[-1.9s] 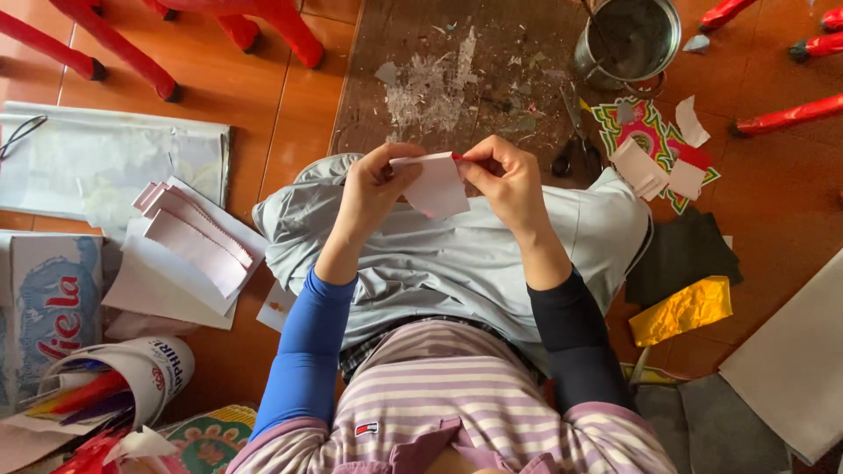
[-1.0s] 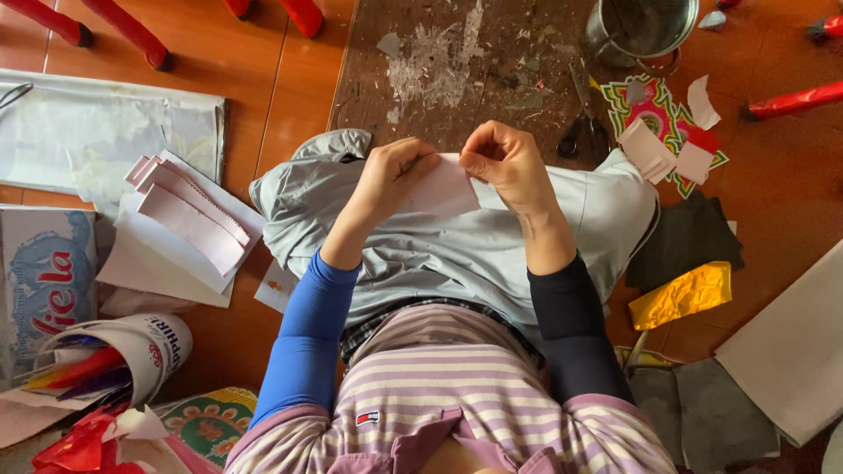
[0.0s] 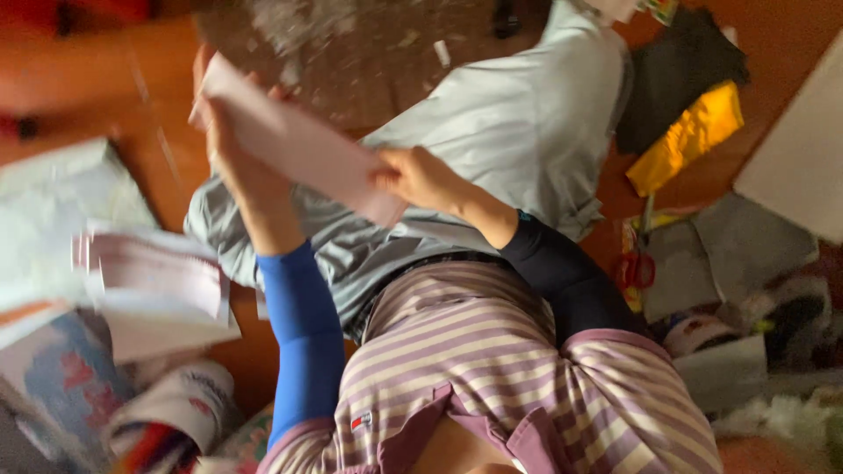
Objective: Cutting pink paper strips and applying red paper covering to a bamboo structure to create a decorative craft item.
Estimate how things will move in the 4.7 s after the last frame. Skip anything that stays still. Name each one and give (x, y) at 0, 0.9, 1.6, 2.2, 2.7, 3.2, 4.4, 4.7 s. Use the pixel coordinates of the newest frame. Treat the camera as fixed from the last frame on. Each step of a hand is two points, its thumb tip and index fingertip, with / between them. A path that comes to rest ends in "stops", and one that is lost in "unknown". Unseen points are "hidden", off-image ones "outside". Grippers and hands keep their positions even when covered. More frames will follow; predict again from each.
stack of pink-backed red paper strips: (300, 142) (319, 164) (328, 144) (346, 145) (385, 172) (385, 161) (304, 187) (328, 192)
red-handled scissors: (639, 253) (636, 241) (644, 204) (465, 210) (445, 209) (465, 116) (423, 197) (417, 191)
left hand: (198, 103)/(207, 64) (259, 149)/(275, 122) (312, 135)/(299, 123) (346, 136)/(317, 76) (383, 174)/(393, 125) (386, 162)/(380, 115) (323, 172)/(252, 106) (346, 199)/(324, 124)
right hand: (374, 174)/(370, 166) (628, 286)/(647, 259) (644, 189)/(656, 181) (486, 250)/(458, 224) (490, 222)/(427, 218) (434, 182)/(445, 112) (436, 225)/(410, 212) (448, 205)/(401, 220)

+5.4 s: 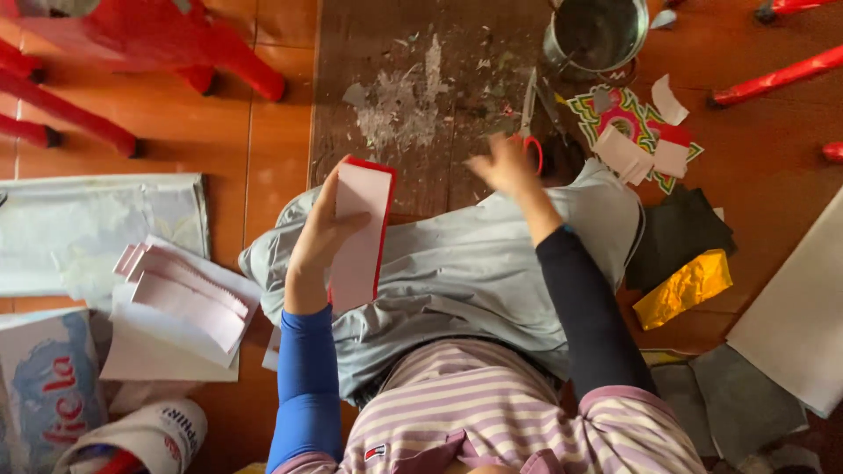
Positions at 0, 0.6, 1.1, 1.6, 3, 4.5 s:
stack of pink-backed red paper strips: (360, 232) (446, 152) (447, 149) (428, 142) stops
thin glue brush: hidden hidden (619, 65) (596, 56) (420, 140) hidden
left hand: (368, 221)/(348, 160) (417, 190)/(413, 184) (408, 183)/(403, 183) (402, 188)/(403, 179) (418, 190)/(427, 187) (405, 195)/(410, 177)
right hand: (470, 161)/(489, 139) (541, 62)/(561, 49) (628, 103)/(634, 96) (604, 110)/(591, 102) (452, 170)/(445, 159) (513, 98)/(516, 75)

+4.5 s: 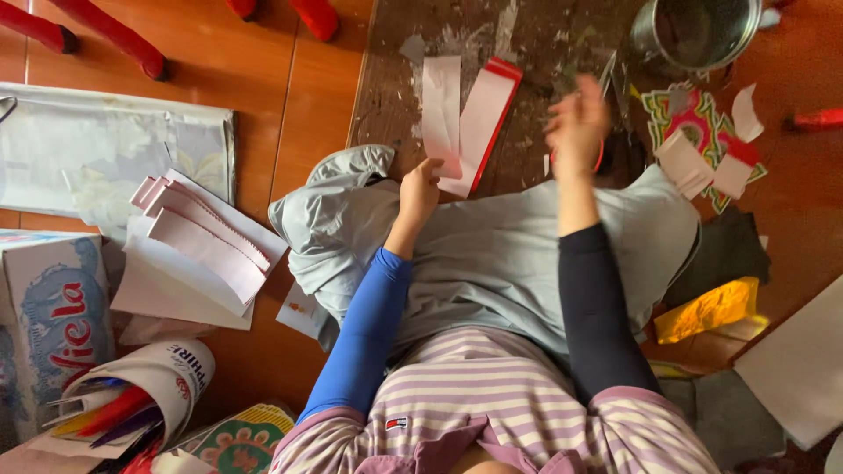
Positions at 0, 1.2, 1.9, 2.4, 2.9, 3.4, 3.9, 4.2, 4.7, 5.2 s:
paper-covered bamboo frame figure: outside outside outside outside outside (403, 13) (450, 72) stops
red paper strip with pink back: (441, 116) (479, 115) (511, 170) (502, 171) (502, 179) (495, 186) (483, 187) (473, 219) (470, 220) (465, 214)
left hand: (432, 177)/(441, 159) (440, 121)/(438, 90) outside (447, 42)/(425, 44) (456, 49)/(436, 47) (463, 109)/(440, 95) (465, 192)/(456, 155) (453, 194)/(456, 170) (444, 207)/(450, 197) (428, 194)/(432, 182)
right hand: (567, 97)/(575, 73) (495, 139)/(497, 128) (530, 185)/(529, 174) (521, 186)/(522, 177) (521, 197)/(522, 187) (521, 198)/(522, 192) (510, 206)/(517, 196) (500, 232)/(505, 224) (500, 234)/(506, 224) (483, 232)/(492, 198)

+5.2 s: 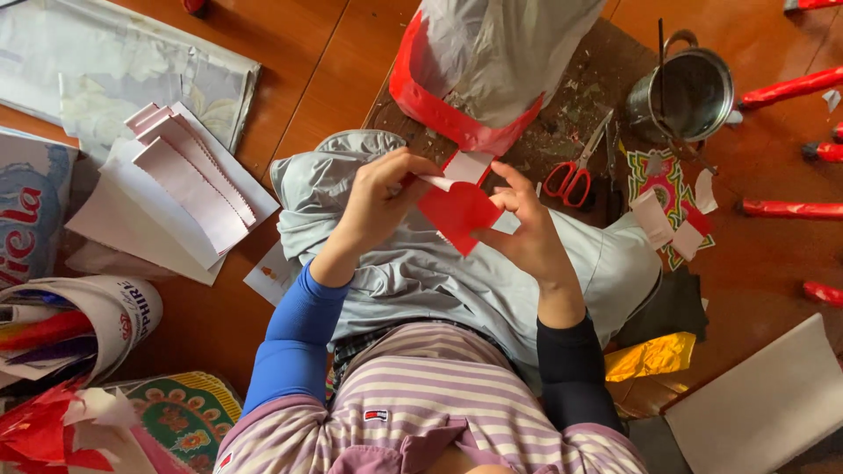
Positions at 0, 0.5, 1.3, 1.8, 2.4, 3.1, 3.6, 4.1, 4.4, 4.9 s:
stack of pink-backed red paper strips: (468, 167) (468, 167) (468, 167) (468, 167) (468, 167) (468, 167) (468, 167) (468, 167) (468, 167) (496, 126)
paper-covered bamboo frame figure: (490, 66) (490, 66) (490, 66) (490, 66) (519, 29) (556, 34) (560, 49) (532, 67) (515, 79) (523, 45)
red paper strip with pink back: (460, 211) (439, 113) (449, 37) (483, 57) (485, 74) (526, 76) (537, 84) (522, 87) (511, 90) (489, 105)
left hand: (428, 183)/(434, 171) (332, 63)/(345, 64) outside/(345, 2) outside/(361, 7) outside (394, 57)/outside (390, 65)/outside (381, 31)/outside (347, 21)/outside (453, 159)/(445, 149)
right hand: (472, 232)/(489, 200) (540, 164)/(545, 156) (552, 125)/(554, 106) (548, 128)/(544, 111) (529, 119)/(547, 91) (520, 132)/(558, 85) (534, 125)/(566, 74) (531, 124)/(559, 78) (531, 132)/(556, 81) (491, 161)/(489, 151)

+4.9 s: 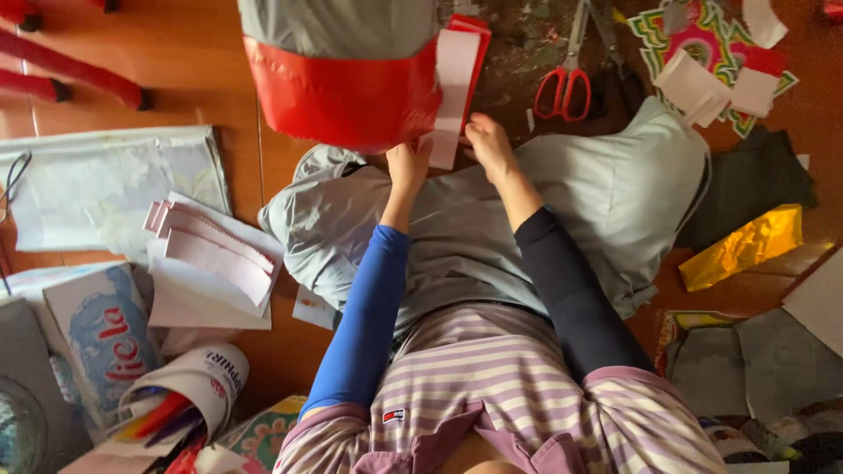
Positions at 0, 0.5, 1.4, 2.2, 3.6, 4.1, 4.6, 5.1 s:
stack of pink-backed red paper strips: (456, 90) (450, 92) (496, 111) (495, 94) stops
red-handled scissors: (569, 70) (569, 70) (558, 75) (594, 80) stops
thin glue brush: outside outside outside outside (478, 94) (470, 140) (487, 181) (467, 61)
red paper strip with pink back: hidden hidden (477, 110) (473, 113) (459, 101) (464, 104) (464, 111) (453, 90)
left hand: (430, 141)/(419, 135) (440, 142)/(436, 127) (454, 151)/(452, 143) (449, 152)/(450, 146) (448, 147)/(448, 137) (458, 151)/(464, 138) (448, 131)/(463, 130) (447, 141)/(459, 141)
right hand: (467, 125)/(464, 115) (467, 120)/(456, 123) (514, 116)/(522, 99) (631, 20)/(650, 9) (524, 128)/(507, 105) (513, 175)/(502, 159) (526, 221)/(521, 210) (488, 105)/(491, 86)

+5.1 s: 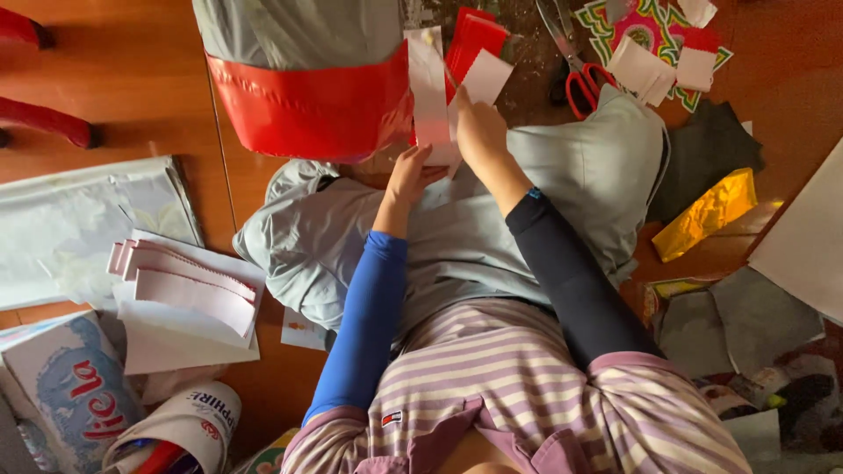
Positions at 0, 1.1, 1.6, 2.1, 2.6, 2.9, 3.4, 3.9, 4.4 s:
thin glue brush: (444, 63) outside stops
paper-covered bamboo frame figure: (310, 68) (310, 68) (310, 68) (310, 68) (310, 68) (310, 68) outside outside (294, 0)
red paper strip with pink back: (428, 92) (431, 97) (425, 185) (306, 11) outside (324, 10) (324, 13) (322, 10) (302, 14)
left hand: (427, 143)/(439, 142) (418, 158)/(417, 147) (394, 195)/(387, 189) (141, 56)/(162, 62) (165, 20)/outside (199, 34)/outside (220, 29)/outside (208, 33)/outside (200, 37)/outside
right hand: (465, 104)/(466, 84) (463, 125)/(451, 100) (453, 178)/(447, 157) (453, 14)/(445, 18) (433, 5)/(438, 51) (425, 12)/(417, 35) (418, 16)/(411, 1) (417, 9)/outside (403, 38)/outside

